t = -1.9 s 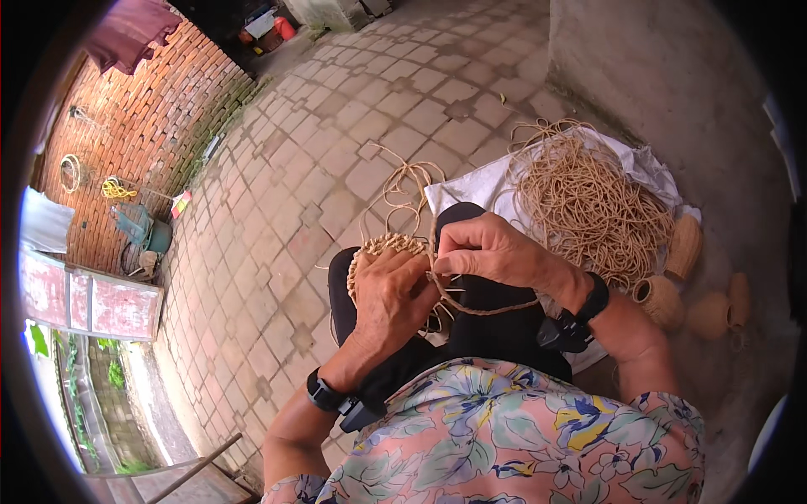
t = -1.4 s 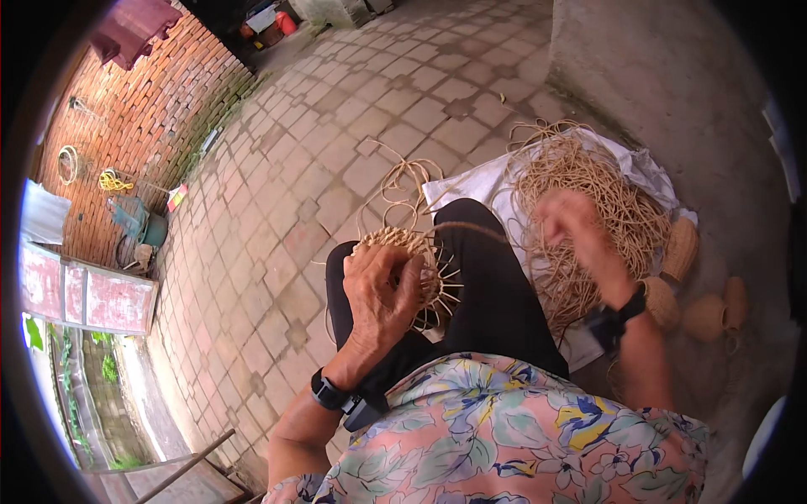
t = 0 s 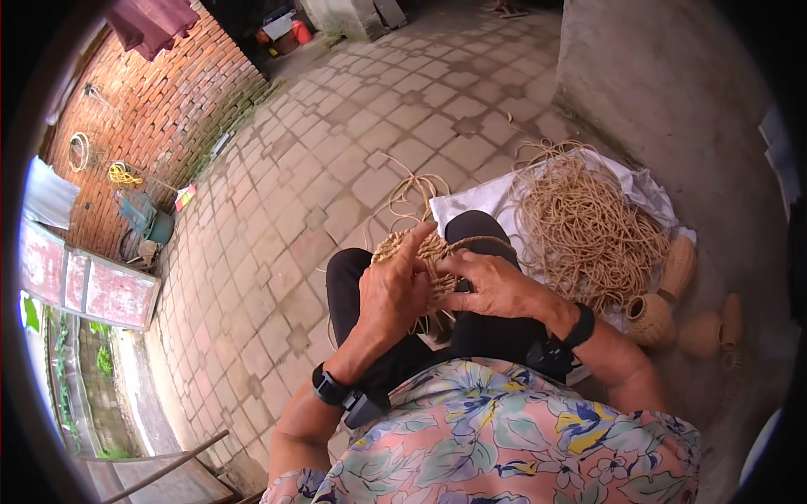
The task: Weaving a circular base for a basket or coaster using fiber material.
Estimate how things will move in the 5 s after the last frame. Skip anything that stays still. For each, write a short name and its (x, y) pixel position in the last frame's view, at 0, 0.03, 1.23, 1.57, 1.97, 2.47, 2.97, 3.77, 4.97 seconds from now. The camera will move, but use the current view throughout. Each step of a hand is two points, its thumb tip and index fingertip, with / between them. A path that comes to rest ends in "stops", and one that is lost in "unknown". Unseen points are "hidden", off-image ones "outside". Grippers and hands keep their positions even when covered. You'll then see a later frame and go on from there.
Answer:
round woven fiber base on spoked frame: (414, 270) (414, 269) (414, 284) (428, 283) (429, 282) (435, 281) (425, 283) (423, 287) (419, 278)
twisted fiber weaving strand: (472, 239) (472, 239) (430, 274) (437, 277) (431, 281) (488, 259) (487, 262) (481, 265) (347, 296)
left hand: (423, 279)/(428, 227) (421, 279)/(426, 227) (379, 305)/(381, 293) (414, 325)/(419, 309) (407, 313)/(406, 293) (420, 300)/(435, 299) (412, 298)/(413, 299) (404, 307)/(397, 297) (318, 310)/(313, 312)
right hand: (440, 309)/(438, 276) (440, 308)/(438, 274) (438, 274)/(439, 275) (439, 276)/(446, 278) (436, 282)/(444, 282) (421, 293)/(427, 289) (424, 295)/(428, 289) (389, 311)/(402, 305) (495, 249)/(461, 238)

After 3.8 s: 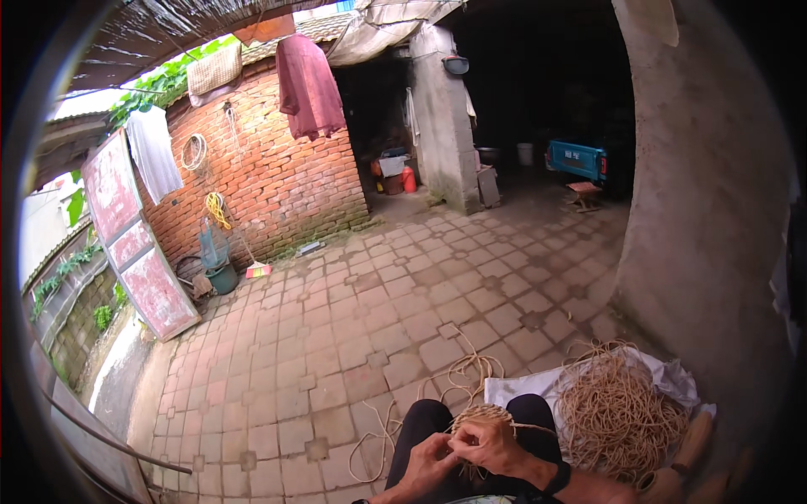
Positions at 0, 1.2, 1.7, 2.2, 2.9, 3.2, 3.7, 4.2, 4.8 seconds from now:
twisted fiber weaving strand: (530, 426) (416, 426) (422, 429) (442, 436) (444, 440) (446, 443) (452, 444) (405, 442) (405, 439)
left hand: (457, 448)/(452, 439) (380, 428)/(374, 429) (378, 431)/(375, 431) (423, 435)/(419, 434) (428, 444)/(431, 435) (435, 444)/(429, 448) (454, 445)/(450, 441) (452, 446)/(456, 441) (447, 443)/(448, 440)
right hand: (452, 444)/(463, 442) (543, 415)/(518, 406) (548, 417)/(517, 415) (541, 419)/(514, 417) (490, 440)/(482, 431) (487, 445)/(483, 432) (493, 440)/(484, 432) (487, 434)/(478, 425) (451, 447)/(447, 437)

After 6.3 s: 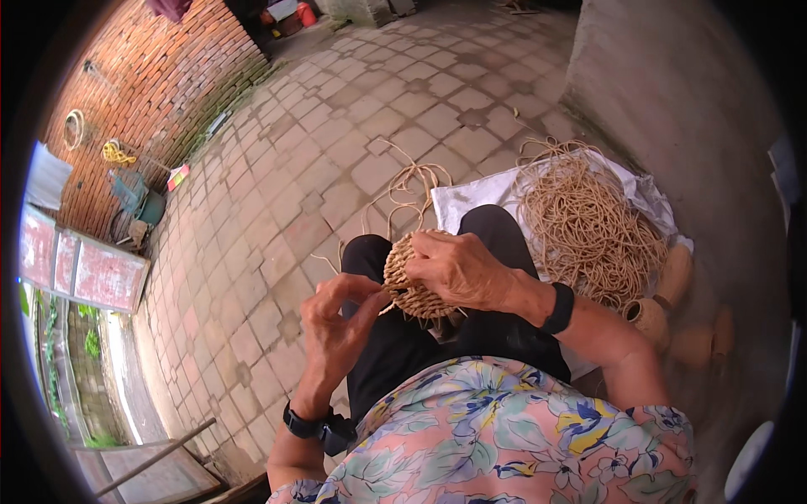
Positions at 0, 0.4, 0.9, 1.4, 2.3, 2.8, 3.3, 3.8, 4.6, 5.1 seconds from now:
twisted fiber weaving strand: (387, 307) (401, 285) (392, 297) (382, 315) (372, 311) (464, 246) (471, 263) (479, 267) (497, 256) (502, 263)
left hand: (386, 298)/(377, 293) (390, 289)/(384, 289) (386, 306)/(380, 306) (381, 298)/(376, 295) (468, 243)/(462, 243) (441, 263)/(438, 262) (448, 275)/(454, 270) (421, 263)/(428, 236) (392, 292)/(385, 274) (419, 322)/(394, 290)
right hand: (425, 277)/(422, 274) (477, 244)/(480, 235) (492, 232)/(454, 242) (495, 227)/(445, 241) (470, 258)/(474, 258) (473, 251)/(479, 246) (479, 269)/(484, 260) (488, 274)/(491, 271) (530, 240)/(531, 226) (573, 234)/(573, 227)

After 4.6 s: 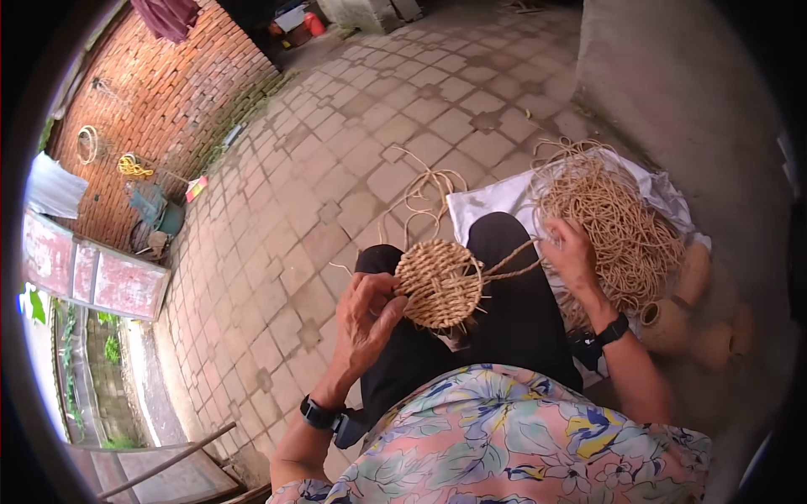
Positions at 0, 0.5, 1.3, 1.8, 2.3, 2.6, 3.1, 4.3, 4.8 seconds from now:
twisted fiber weaving strand: (511, 262) (517, 268) (494, 276) (496, 283) (487, 274) (452, 253) (457, 263) (511, 239) (512, 244)
left hand: (403, 301)/(396, 283) (430, 329)/(405, 299) (432, 329)/(412, 298) (435, 333)/(418, 298) (469, 316)/(473, 286) (467, 313)/(469, 279) (470, 311)/(471, 281) (460, 307)/(467, 270) (459, 322)/(457, 285)
right hand: (543, 244)/(544, 231) (587, 237)/(587, 230) (516, 262)/(514, 254) (529, 266)/(527, 251) (501, 267)/(500, 265) (462, 266)/(463, 259) (461, 266)/(464, 259) (484, 276)/(474, 255) (487, 284)/(485, 267)

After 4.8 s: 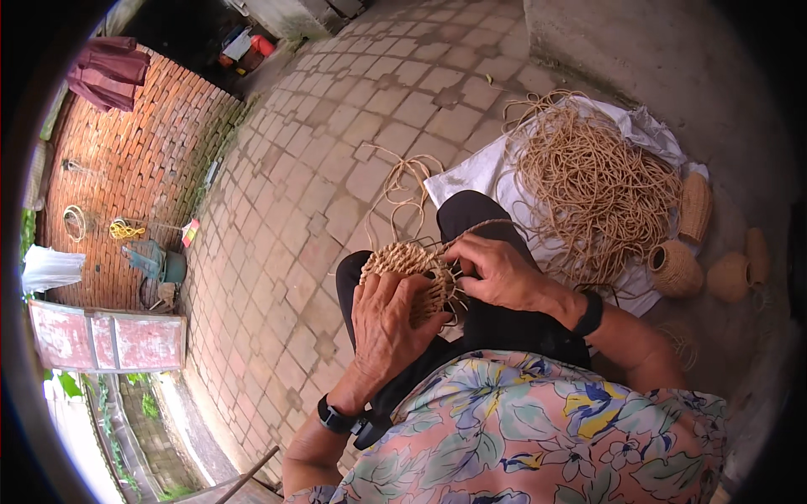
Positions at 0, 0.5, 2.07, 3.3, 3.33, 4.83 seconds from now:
round woven fiber base on spoked frame: (406, 283) (408, 282) (398, 291) (418, 279) (418, 280) (442, 243)
twisted fiber weaving strand: (479, 226) (478, 218) (405, 251) (437, 256) (437, 256) hidden
left hand: (441, 318)/(428, 282) (448, 311)/(436, 275) (388, 265)/(381, 256) (416, 278)/(412, 275) (415, 278)/(412, 275) (456, 284)/(443, 254)
right hand: (463, 273)/(456, 256) (453, 276)/(449, 263) (429, 250)/(418, 241) (448, 251)/(444, 203) (448, 251)/(442, 201) (371, 410)/(327, 406)

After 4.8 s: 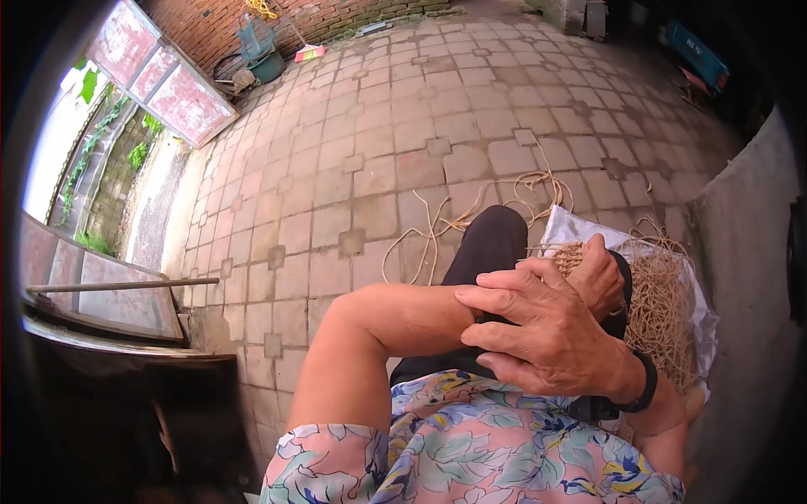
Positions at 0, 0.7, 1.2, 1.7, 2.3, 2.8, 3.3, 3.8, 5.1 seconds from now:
round woven fiber base on spoked frame: (574, 271) (584, 285) (573, 285) (573, 288) (572, 286) (574, 287) (574, 286) (572, 283) (558, 279)
twisted fiber weaving strand: hidden (558, 261) (582, 284) (569, 281) (566, 284) (558, 287) (535, 291) (518, 257) (615, 283)
left hand: (551, 307)/(569, 280) (538, 248)/(535, 243) (522, 281)/(526, 269) (544, 307)/(553, 283) (549, 305)/(558, 287) (544, 301)/(551, 292) (531, 294)/(543, 283) (495, 242)/(496, 258) (519, 274)/(506, 274)
right hand: (487, 364)/(462, 331) (608, 254)/(601, 244) (594, 290)/(596, 284) (577, 290)/(583, 286) (575, 289)/(578, 281) (578, 292)/(583, 292) (551, 294)/(553, 288) (587, 329)/(591, 319) (598, 300)/(602, 297)

